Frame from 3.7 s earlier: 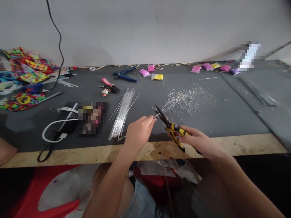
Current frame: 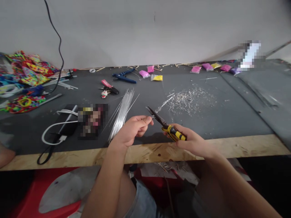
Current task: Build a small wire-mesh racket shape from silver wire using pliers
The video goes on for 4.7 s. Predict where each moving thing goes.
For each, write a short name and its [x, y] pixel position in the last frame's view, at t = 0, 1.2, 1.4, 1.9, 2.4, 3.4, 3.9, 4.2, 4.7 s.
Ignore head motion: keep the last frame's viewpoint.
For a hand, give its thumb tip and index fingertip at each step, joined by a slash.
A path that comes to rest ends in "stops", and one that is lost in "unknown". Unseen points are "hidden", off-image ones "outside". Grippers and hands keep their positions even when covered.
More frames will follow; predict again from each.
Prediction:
silver wire-mesh racket: [162, 105] [155, 98] [154, 98] [155, 101] [154, 101] [158, 101] [158, 100] [158, 101] [160, 103]
yellow and black long-nose pliers: [168, 128] [164, 127] [164, 127] [163, 125] [162, 126] [166, 124] [167, 124] [167, 124] [166, 127]
left hand: [151, 118]/[151, 126] [146, 114]/[149, 121] [146, 113]/[148, 120] [148, 114]/[149, 122] [146, 114]/[148, 121] [149, 116]/[149, 125] [146, 112]/[152, 120] [148, 113]/[152, 120] [152, 117]/[152, 125]
right hand: [177, 143]/[167, 133] [174, 144]/[162, 128] [174, 144]/[161, 127] [171, 141]/[163, 133] [170, 140]/[162, 133] [174, 139]/[166, 133] [174, 138]/[166, 131] [174, 138]/[165, 129] [177, 142]/[165, 131]

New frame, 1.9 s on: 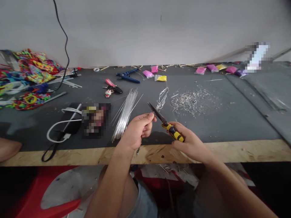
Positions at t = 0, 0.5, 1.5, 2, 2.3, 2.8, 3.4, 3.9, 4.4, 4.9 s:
yellow and black long-nose pliers: [168, 126] [167, 127] [171, 125] [171, 125] [172, 125] [171, 128] [171, 128] [170, 128] [174, 128] [175, 129]
left hand: [154, 114]/[154, 122] [152, 114]/[153, 122] [154, 117]/[154, 126] [152, 113]/[158, 121] [154, 114]/[158, 121] [158, 118]/[157, 126] [157, 117]/[154, 128] [156, 116]/[155, 125] stops
right hand: [176, 143]/[168, 134] [175, 142]/[167, 134] [179, 141]/[171, 134] [179, 140]/[171, 133] [179, 140]/[170, 130] [182, 144]/[169, 132] [181, 143]/[170, 133] [181, 143]/[169, 131] [184, 144]/[172, 128] [186, 146]/[172, 130]

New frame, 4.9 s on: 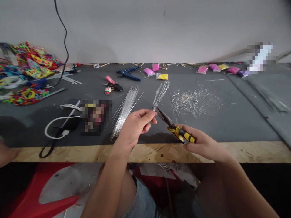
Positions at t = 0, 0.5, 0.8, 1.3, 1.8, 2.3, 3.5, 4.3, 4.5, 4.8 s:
silver wire-mesh racket: [160, 97] [165, 103] [166, 106] [165, 104] [164, 104] [166, 105] [166, 103] [164, 103] [164, 101] [166, 99]
yellow and black long-nose pliers: [176, 128] [174, 129] [172, 128] [171, 127] [170, 127] [171, 128] [171, 127] [170, 126] [170, 125] [172, 123]
left hand: [155, 112]/[156, 116] [158, 117]/[156, 126] [160, 119]/[156, 129] [157, 117]/[155, 125] [157, 118]/[154, 127] [157, 118]/[156, 125] [158, 118]/[157, 124] [157, 117]/[156, 122] [156, 115]/[156, 122] [153, 116]/[156, 119]
right hand: [186, 145]/[172, 129] [186, 145]/[171, 129] [185, 144]/[170, 130] [181, 143]/[169, 130] [180, 143]/[169, 132] [181, 144]/[168, 130] [181, 142]/[169, 131] [178, 139]/[169, 133] [178, 139]/[169, 132] [179, 136]/[172, 131]

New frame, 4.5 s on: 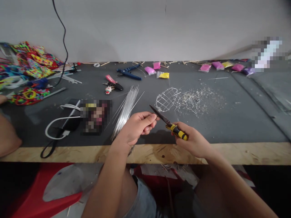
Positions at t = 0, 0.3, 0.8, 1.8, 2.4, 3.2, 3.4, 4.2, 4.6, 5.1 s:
silver wire-mesh racket: [165, 102] [168, 100] [166, 95] [163, 97] [164, 98] [161, 100] [160, 103] [162, 100] [159, 99] [159, 99]
yellow and black long-nose pliers: [171, 126] [173, 124] [171, 120] [170, 123] [170, 123] [168, 123] stops
left hand: [157, 116]/[157, 123] [154, 117]/[157, 120] [153, 113]/[155, 117] [153, 115]/[155, 119] [154, 114]/[156, 119] [153, 113]/[152, 112] stops
right hand: [179, 140]/[171, 133] [181, 137]/[174, 132] [178, 135]/[169, 126] [178, 139]/[168, 125] [178, 137]/[168, 129] [176, 137]/[169, 132] [175, 138]/[169, 133] [174, 138]/[166, 128] [174, 139]/[165, 126] [176, 139]/[169, 133]

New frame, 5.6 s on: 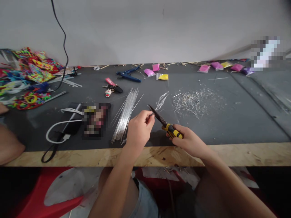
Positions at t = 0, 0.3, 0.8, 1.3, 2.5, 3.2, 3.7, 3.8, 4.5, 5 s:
silver wire-mesh racket: [161, 102] [161, 103] [167, 96] [169, 91] [175, 93] [180, 99] [179, 99] [179, 100] [178, 101] [175, 94]
yellow and black long-nose pliers: [167, 126] [167, 126] [168, 118] [167, 115] [164, 115] [167, 118] [166, 118] [166, 118] [165, 118] [170, 115]
left hand: [152, 117]/[152, 114] [152, 117]/[153, 113] [170, 132]/[161, 120] unknown
right hand: [175, 140]/[170, 138] [174, 139]/[169, 137] [173, 132]/[172, 130] [167, 125]/[164, 122] [165, 134]/[160, 117] [163, 138]/[160, 116] [162, 136]/[160, 118] [162, 136]/[160, 118] [161, 134]/[159, 119] [169, 124]/[165, 112]

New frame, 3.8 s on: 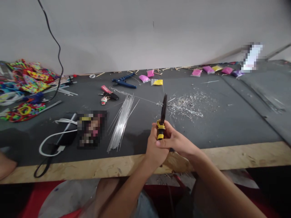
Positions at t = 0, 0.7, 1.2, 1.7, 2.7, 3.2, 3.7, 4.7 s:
silver wire-mesh racket: [173, 107] [172, 108] [168, 101] [150, 109] [158, 107] [153, 109] [153, 107] [174, 96]
yellow and black long-nose pliers: [161, 125] [160, 125] [165, 121] [158, 130] [161, 131] [161, 131] [161, 129] [163, 121]
left hand: [168, 139]/[165, 126] [166, 137]/[164, 129] [159, 130]/[154, 117] [141, 120]/[138, 115] [146, 121]/[144, 118] [147, 121]/[145, 120] [149, 122]/[145, 118] [173, 142]/[160, 119]
right hand: [157, 144]/[155, 125] [156, 142]/[154, 126] [164, 130]/[160, 118] [161, 138]/[160, 139] [168, 139]/[165, 139] [166, 140]/[162, 139] [164, 137]/[163, 137] [163, 134]/[158, 126]

